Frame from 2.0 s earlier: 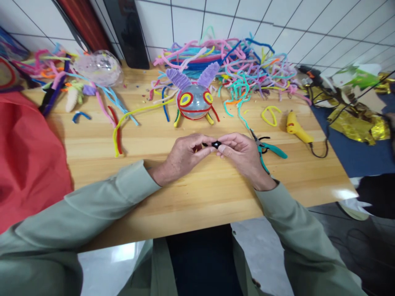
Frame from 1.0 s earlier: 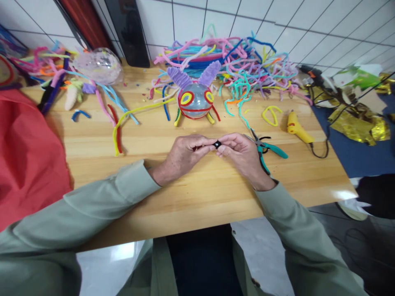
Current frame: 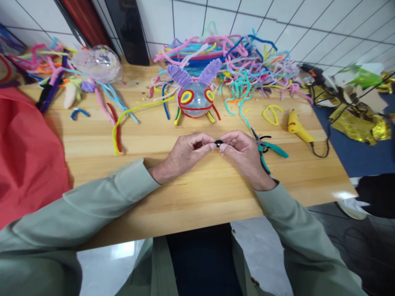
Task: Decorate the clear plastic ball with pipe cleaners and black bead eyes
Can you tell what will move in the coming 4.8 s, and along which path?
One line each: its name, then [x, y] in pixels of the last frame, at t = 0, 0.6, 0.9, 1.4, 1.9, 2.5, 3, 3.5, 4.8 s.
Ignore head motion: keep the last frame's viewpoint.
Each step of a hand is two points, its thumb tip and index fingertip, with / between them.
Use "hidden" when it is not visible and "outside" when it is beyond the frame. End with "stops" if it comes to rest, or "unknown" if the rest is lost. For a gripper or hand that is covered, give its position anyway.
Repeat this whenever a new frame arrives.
black pipe cleaner eye: [205, 144] [205, 144] [205, 144] hidden hidden hidden hidden hidden [216, 143]
left hand: [216, 145]/[216, 147] [219, 149]/[216, 145] [218, 148]/[218, 142] [215, 145]/[220, 144] [214, 146]/[219, 145] [211, 149]/[214, 152] [211, 147]/[216, 148] [208, 142]/[209, 145] [209, 146]/[214, 144]
right hand: [217, 146]/[220, 141] [217, 143]/[216, 140] [216, 144]/[217, 144] [216, 145]/[217, 141] [217, 145]/[219, 141] [213, 149]/[219, 148] [212, 151]/[217, 150] [215, 148]/[219, 139] [215, 146]/[220, 143]

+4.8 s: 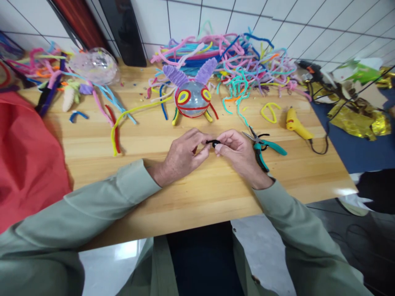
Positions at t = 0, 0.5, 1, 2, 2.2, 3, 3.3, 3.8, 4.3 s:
black pipe cleaner eye: [214, 142] [216, 139] [215, 161] [213, 155] [212, 151] [212, 151] [215, 158] [216, 161] [213, 149]
left hand: [207, 145]/[212, 143] [213, 144]/[210, 146] [213, 165]/[213, 167] [218, 156]/[212, 158] [216, 153]/[208, 154] [216, 150]/[207, 156] [216, 160]/[211, 164] [213, 163]/[211, 168] [214, 153]/[206, 158]
right hand: [212, 145]/[218, 141] [216, 142]/[221, 138] [210, 169]/[219, 166] [214, 157]/[218, 156] [214, 155]/[218, 156] [217, 154]/[220, 157] [217, 153]/[220, 156] [214, 157]/[218, 150] [212, 155]/[216, 152]

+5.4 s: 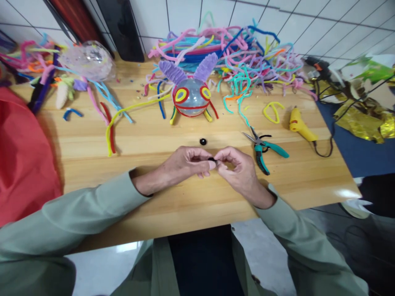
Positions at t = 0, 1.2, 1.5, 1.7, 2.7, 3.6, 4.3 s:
left hand: [219, 165]/[213, 167] [220, 157]/[210, 161] [220, 159]/[213, 158] [219, 157]/[214, 157] [216, 159]/[212, 160] [217, 161]/[216, 162] [216, 165]/[216, 163]
right hand: [217, 164]/[214, 162] [214, 158]/[218, 156] [214, 159]/[217, 157] [214, 159]/[216, 157] [213, 157]/[218, 155] [217, 161]/[221, 158] [218, 163]/[219, 160]

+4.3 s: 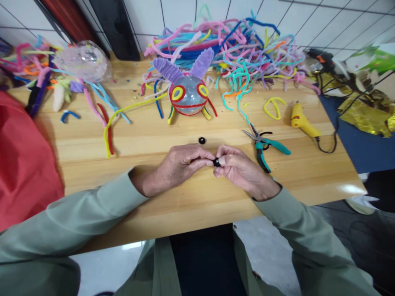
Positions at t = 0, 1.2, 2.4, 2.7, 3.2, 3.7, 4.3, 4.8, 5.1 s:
black pipe cleaner eye: [217, 162] [217, 158] [208, 150] [208, 150] [210, 148] [210, 148] [211, 149] [226, 180] [234, 206]
left hand: [215, 165]/[215, 162] [209, 162]/[216, 159] [193, 144]/[196, 138] [200, 143]/[203, 137] [197, 150]/[201, 142] [197, 148]/[202, 145] [210, 149]/[206, 150] [227, 205]/[222, 175] [235, 238]/[230, 192]
right hand: [217, 162]/[218, 159] [216, 157]/[219, 154] [213, 153]/[212, 148] [209, 151]/[210, 150] [210, 153]/[208, 146] [214, 149]/[207, 148] [213, 152]/[205, 145] [235, 179]/[217, 173] [244, 202]/[226, 202]

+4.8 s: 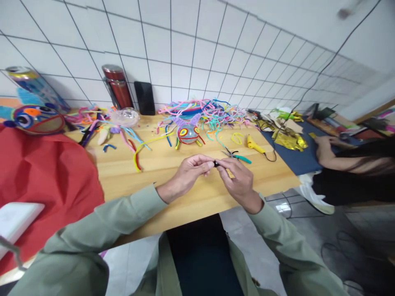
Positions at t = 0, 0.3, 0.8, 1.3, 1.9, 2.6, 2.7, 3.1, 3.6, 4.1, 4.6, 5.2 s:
black pipe cleaner eye: [215, 164] [220, 169] [220, 173] [216, 169] [217, 166] [206, 159] [207, 160] [206, 164] [198, 160] [199, 157] [201, 161] [201, 161]
left hand: [217, 165]/[214, 164] [221, 172]/[218, 168] [220, 175]/[219, 171] [216, 171]/[215, 167] [217, 169]/[215, 167] [206, 158]/[205, 162] [207, 159]/[205, 162] [206, 163]/[204, 165] [201, 159]/[197, 159] [200, 157]/[195, 157] [198, 164]/[197, 158] [196, 163]/[196, 163]
right hand: [220, 166]/[211, 161] [224, 170]/[216, 166] [220, 175]/[219, 173] [216, 171]/[216, 169] [219, 168]/[216, 167] [206, 161]/[207, 161] [205, 162]/[207, 161] [206, 165]/[205, 164] [200, 159]/[197, 159] [200, 158]/[197, 158] [205, 160]/[199, 159] [203, 163]/[198, 159]

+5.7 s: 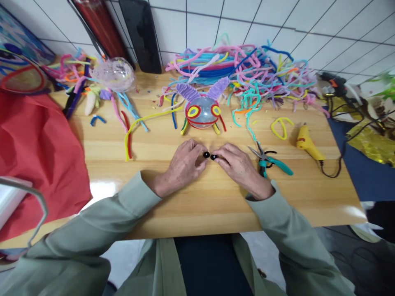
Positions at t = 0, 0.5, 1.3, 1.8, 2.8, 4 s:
left hand: [205, 158]/[207, 153] [203, 158]/[207, 153] [204, 158]/[207, 153] [209, 160]/[211, 156] [212, 160]/[211, 157] [204, 154]/[204, 155]

